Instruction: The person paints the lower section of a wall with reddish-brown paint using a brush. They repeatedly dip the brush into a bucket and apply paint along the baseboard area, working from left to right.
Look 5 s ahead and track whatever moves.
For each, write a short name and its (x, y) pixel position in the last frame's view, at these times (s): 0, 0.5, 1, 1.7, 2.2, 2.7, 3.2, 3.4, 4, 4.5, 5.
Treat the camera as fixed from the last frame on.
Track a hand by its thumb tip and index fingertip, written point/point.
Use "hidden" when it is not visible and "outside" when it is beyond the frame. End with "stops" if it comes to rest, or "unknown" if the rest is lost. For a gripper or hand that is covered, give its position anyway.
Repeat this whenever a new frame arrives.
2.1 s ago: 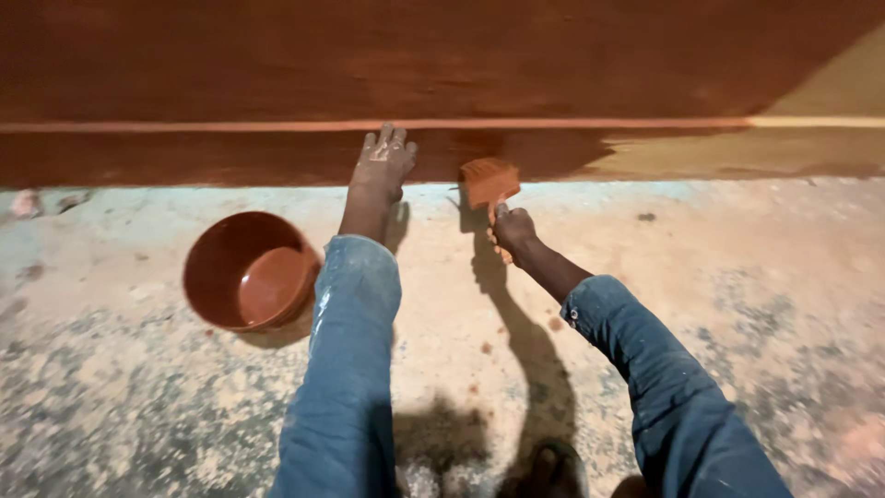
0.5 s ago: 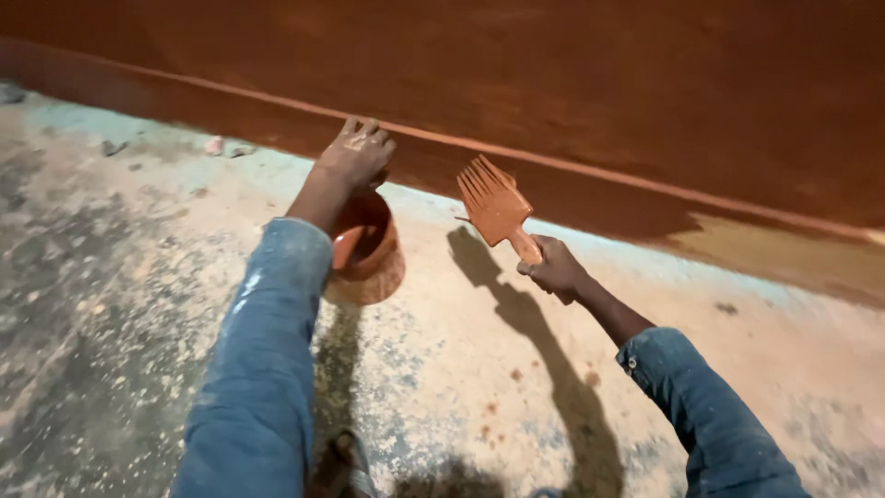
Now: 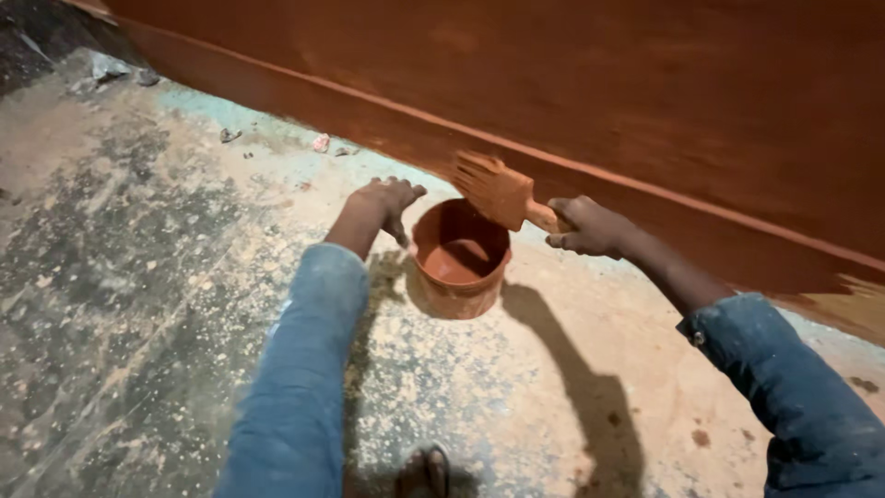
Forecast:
paint-covered wide paintbrush: (507, 199) (446, 240) (437, 225) (534, 248) (572, 215) (729, 265) (766, 312) (815, 340) outside outside outside
left hand: (402, 252)/(420, 194) (363, 268)/(386, 186) (393, 260)/(404, 188) (462, 221)/(451, 161) (493, 179)/(464, 126) (625, 235)/(652, 180) (766, 264)/(800, 252) (820, 265)/(871, 251) (829, 307)/(877, 291) (821, 272)/(873, 258) (806, 263)/(838, 249)
right hand: (549, 244)/(552, 224) (442, 240)/(463, 241) (465, 215)/(479, 207) (590, 251)/(601, 247) (621, 237)/(642, 228) (739, 313)/(755, 311) (761, 355)/(773, 353) (813, 400)/(818, 400) outside (883, 384)/outside outside/(883, 385)

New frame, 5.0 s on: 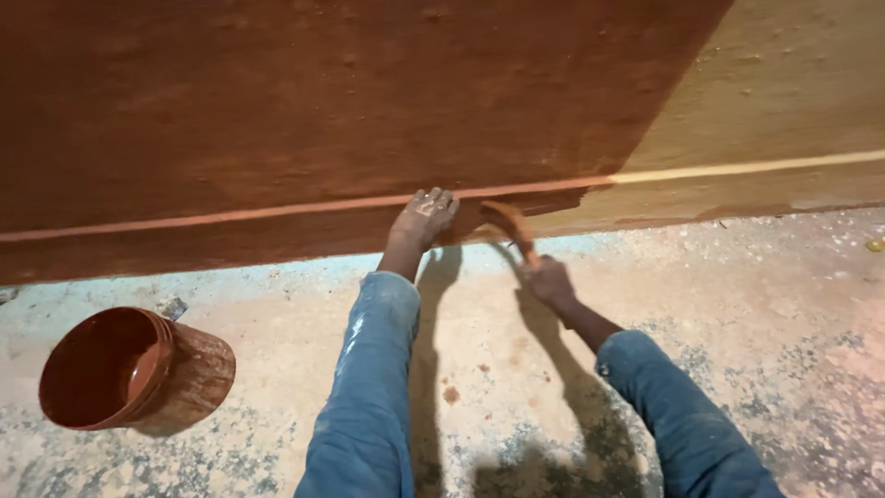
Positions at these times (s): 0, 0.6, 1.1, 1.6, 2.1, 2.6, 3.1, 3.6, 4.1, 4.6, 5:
paint-covered wide paintbrush: (520, 232) (556, 236) (531, 236) (598, 242) (486, 257) (603, 231) (530, 243) (530, 236) (612, 236) (458, 262) (559, 228)
left hand: (437, 219)/(452, 200) (451, 206)/(469, 183) (461, 207)/(475, 187) (465, 208)/(482, 189) (459, 219)/(475, 206) (456, 215)/(477, 196) (444, 216)/(467, 198) (448, 215)/(469, 197) (450, 220)/(473, 202) (443, 229)/(480, 176) (436, 212)/(475, 189)
right hand: (523, 267)/(532, 279) (545, 260)/(554, 269) (534, 271)/(540, 271) (590, 267)/(598, 276) (499, 279)/(515, 276) (590, 247)/(592, 275) (528, 266)/(536, 275) (523, 258)/(534, 271) (591, 254)/(593, 262) (473, 287)/(474, 286) (556, 247)/(551, 262)

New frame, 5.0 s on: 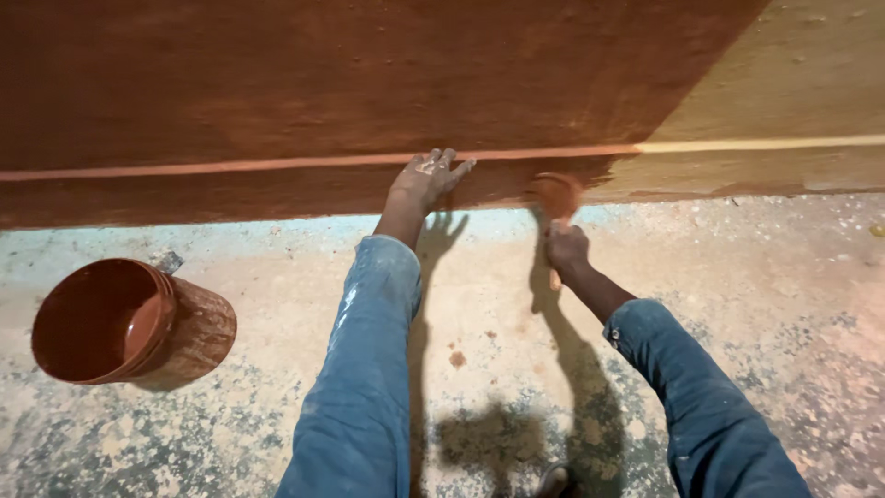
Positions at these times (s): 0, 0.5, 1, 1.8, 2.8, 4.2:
paint-covered wide paintbrush: (557, 203) (560, 210) (467, 218) (542, 213) (612, 226) (579, 219)
left hand: (431, 180)/(474, 157) (447, 186)/(450, 192) (447, 195)/(450, 193) (434, 198)/(437, 204) (432, 201)/(435, 204) (427, 210)/(430, 204)
right hand: (553, 223)/(547, 238) (543, 224)/(551, 229) (473, 242)/(481, 239) (533, 244)/(543, 224) (586, 235)/(597, 223) (569, 239)/(585, 224)

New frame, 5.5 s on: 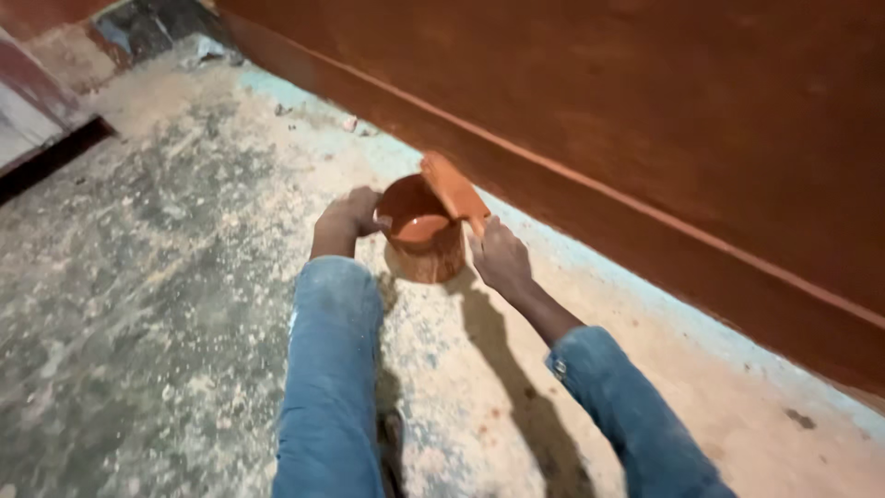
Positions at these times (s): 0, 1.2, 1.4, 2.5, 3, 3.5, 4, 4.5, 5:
paint-covered wide paintbrush: (458, 194) (406, 186) (403, 175) (442, 171) (462, 190) (720, 249) (836, 371) (836, 395) outside
left hand: (387, 211)/(377, 187) (351, 208)/(376, 149) (357, 208)/(375, 150) (374, 175)/(381, 165) (399, 183)/(419, 147) (566, 245)/(593, 174) (703, 324)/(761, 267) (792, 294)/(813, 285) (787, 342)/(833, 326)
right hand: (471, 231)/(490, 215) (424, 194)/(435, 188) (427, 174)/(419, 167) (462, 183)/(469, 175) (485, 195)/(489, 211) (716, 278)/(719, 302) (805, 402)/(809, 414) (831, 457)/(839, 445) outside

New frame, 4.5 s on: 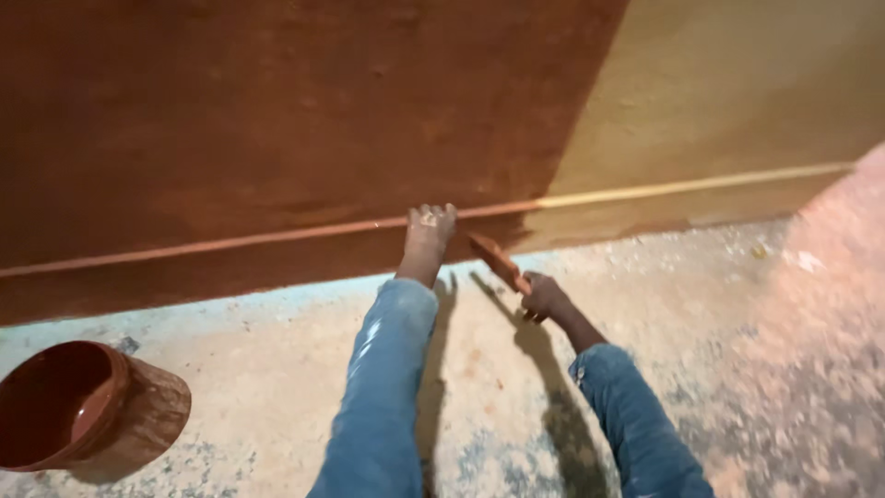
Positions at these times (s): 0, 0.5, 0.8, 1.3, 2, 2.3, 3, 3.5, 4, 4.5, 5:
paint-covered wide paintbrush: (502, 266) (562, 256) (573, 254) (563, 232) (555, 245) (555, 251) (591, 244) (496, 275) (603, 244) (532, 256) (550, 241)
left hand: (443, 227)/(447, 214) (465, 255)/(474, 228) (475, 262)/(491, 233) (504, 279)/(527, 249) (518, 277)/(533, 256) (512, 273)/(519, 264) (497, 272)/(503, 258) (486, 277)/(486, 263) (489, 273)/(496, 260) (500, 257)/(517, 232) (499, 252)/(518, 228)
right hand: (525, 300)/(523, 291) (562, 286)/(577, 297) (571, 285)/(578, 295) (568, 261)/(575, 269) (561, 276)/(571, 285) (560, 281)/(567, 295) (587, 258)/(596, 253) (506, 290)/(512, 287) (588, 260)/(598, 249) (531, 279)/(536, 278) (551, 261)/(565, 257)

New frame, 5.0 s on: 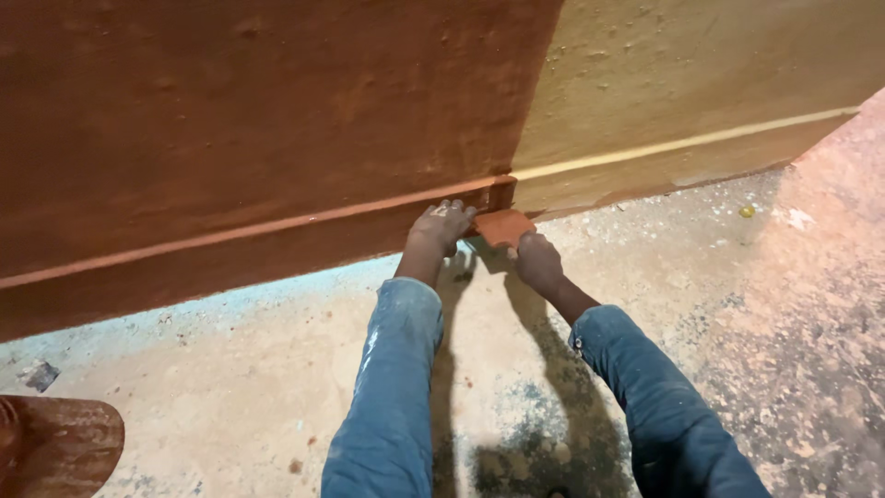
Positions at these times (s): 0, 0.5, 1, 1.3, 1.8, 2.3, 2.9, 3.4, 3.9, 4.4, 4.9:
paint-covered wide paintbrush: (507, 230) (531, 205) (502, 203) (493, 225) (502, 262) (512, 196) (485, 215) (480, 231) (511, 246) (463, 260) (502, 241)
left hand: (446, 246)/(468, 217) (452, 196)/(465, 168) (433, 185)/(454, 147) (430, 214)/(456, 174) (405, 246)/(431, 172) (417, 204)/(440, 164) (418, 215)/(433, 200) (404, 231)/(415, 219) (414, 230)/(459, 198) (418, 233)/(456, 201) (445, 214)/(469, 188)
right hand: (508, 252)/(524, 246) (537, 236)/(561, 234) (515, 242)/(531, 234) (493, 258)/(499, 257) (487, 270)/(498, 262) (514, 226)/(528, 223) (486, 248)/(485, 264) (485, 273)/(492, 282) (501, 276)/(504, 286) (473, 282)/(478, 283) (504, 269)/(510, 270)

